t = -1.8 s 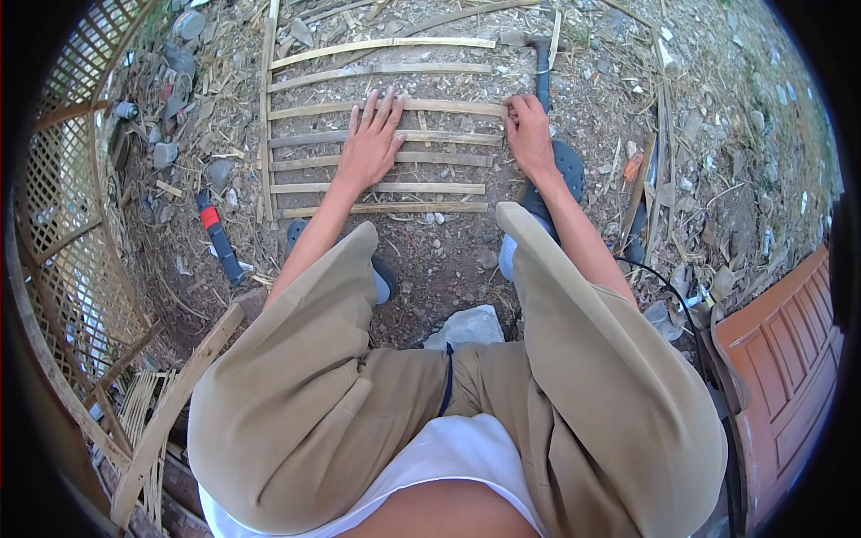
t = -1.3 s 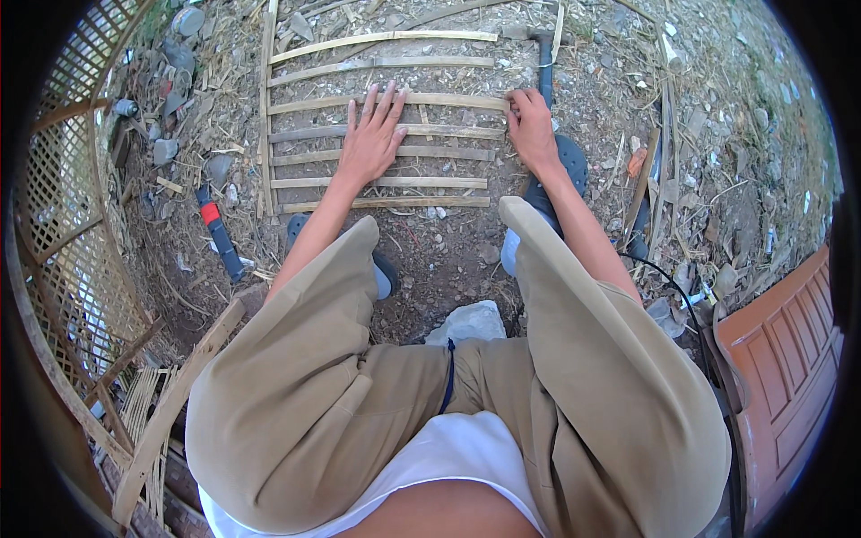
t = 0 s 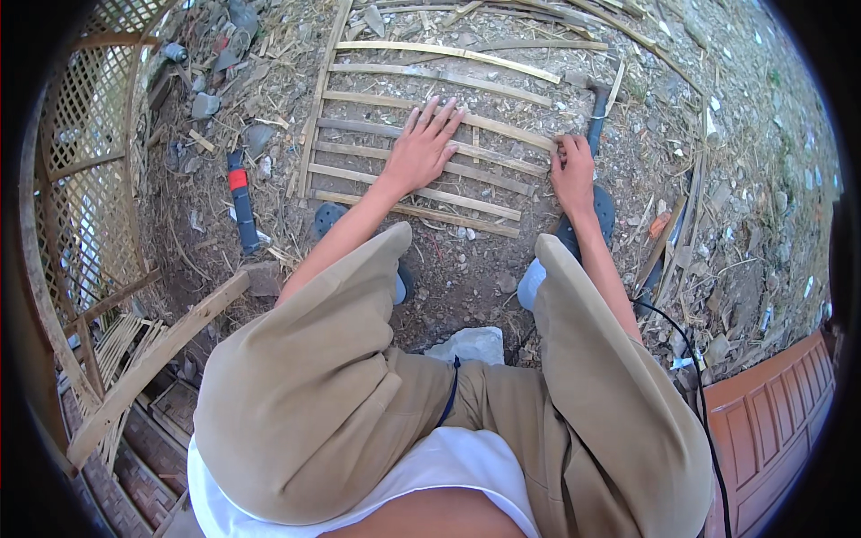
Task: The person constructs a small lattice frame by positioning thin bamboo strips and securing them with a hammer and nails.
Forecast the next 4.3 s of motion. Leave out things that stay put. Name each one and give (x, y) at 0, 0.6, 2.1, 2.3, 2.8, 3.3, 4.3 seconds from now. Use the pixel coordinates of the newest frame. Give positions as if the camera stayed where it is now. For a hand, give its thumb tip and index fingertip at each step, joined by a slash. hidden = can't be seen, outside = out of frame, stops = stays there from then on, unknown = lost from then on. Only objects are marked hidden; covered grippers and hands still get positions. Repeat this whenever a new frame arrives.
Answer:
bamboo lattice frame: (424, 140) (424, 140) (427, 137) (429, 138) (422, 132) (403, 130) (424, 133)
left hand: (455, 145)/(462, 110) (457, 145)/(464, 110) (321, 113)/(312, 115) (313, 102)/(311, 113) (294, 82)/(300, 98) (307, 3)/(308, 5) (455, 3)/(449, 1)
right hand: (555, 155)/(557, 142) (558, 153)/(559, 139) (558, 157)/(559, 140) (559, 156)/(558, 140) (559, 158)/(557, 143) (583, 177)/(581, 170) (579, 191)/(577, 186)

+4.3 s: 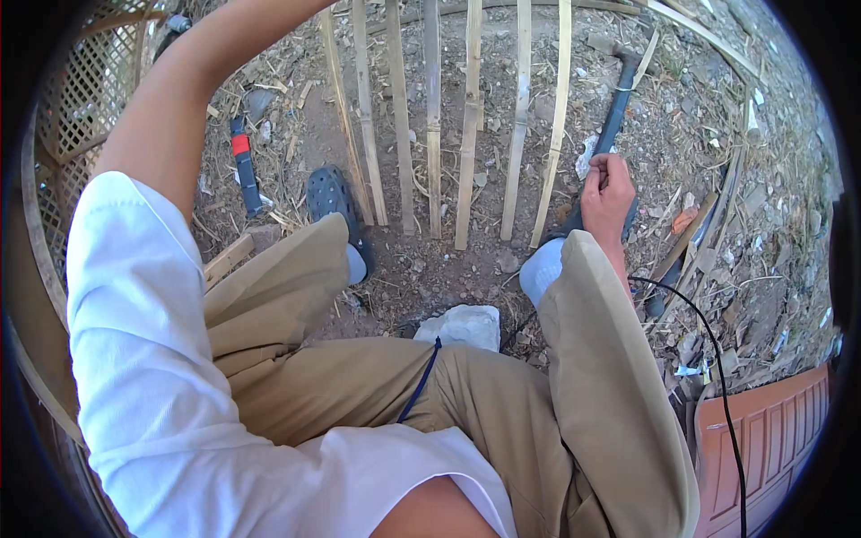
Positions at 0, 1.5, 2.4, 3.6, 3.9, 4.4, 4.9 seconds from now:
bamboo lattice frame: (433, 94) (433, 150) (480, 92) (445, 110) (445, 110) (445, 110) (435, 118)
thin bamboo strip: hidden hidden outside (592, 12) (644, 29) (682, 43) (672, 62)
hammer with dark blue handle: (616, 110) (616, 110) (616, 110) (616, 110) (633, 108) (656, 130) (685, 165)
left hand: outside (462, 24)/(451, 11) (525, 44)/(525, 21) (556, 57)/(556, 52) (544, 80)/(539, 57) (517, 65)/(508, 41) (522, 40)/(511, 18)
right hand: (601, 172)/(599, 166) (594, 196)/(594, 196) outside (611, 105)/(633, 112) (619, 123)/(640, 126) (641, 132)/(661, 139) (687, 148)/(686, 161)

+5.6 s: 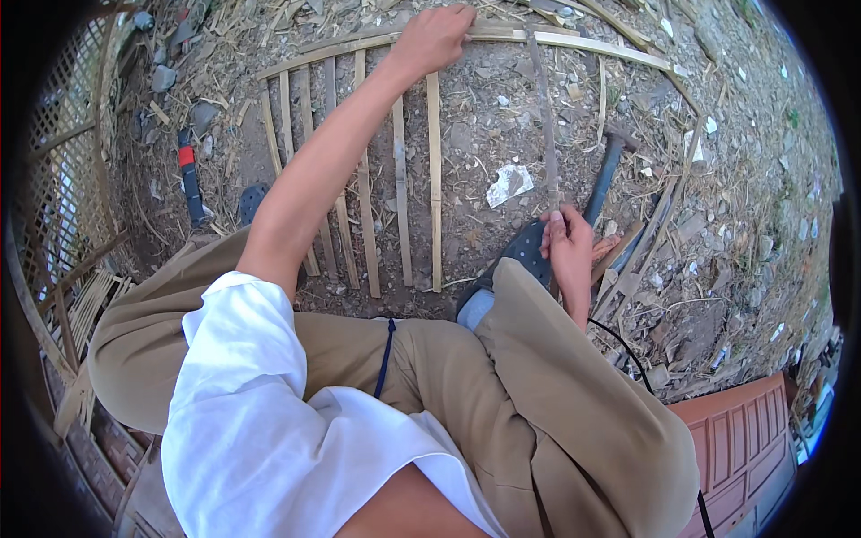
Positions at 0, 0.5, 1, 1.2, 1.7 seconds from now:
thin bamboo strip: (549, 148) (488, 160) (487, 171) (490, 166) (484, 152)
right hand: (552, 212)/(543, 215) (485, 186)/(479, 177) (485, 219)/(496, 206) (492, 208)/(506, 193) (480, 108)/(497, 88)

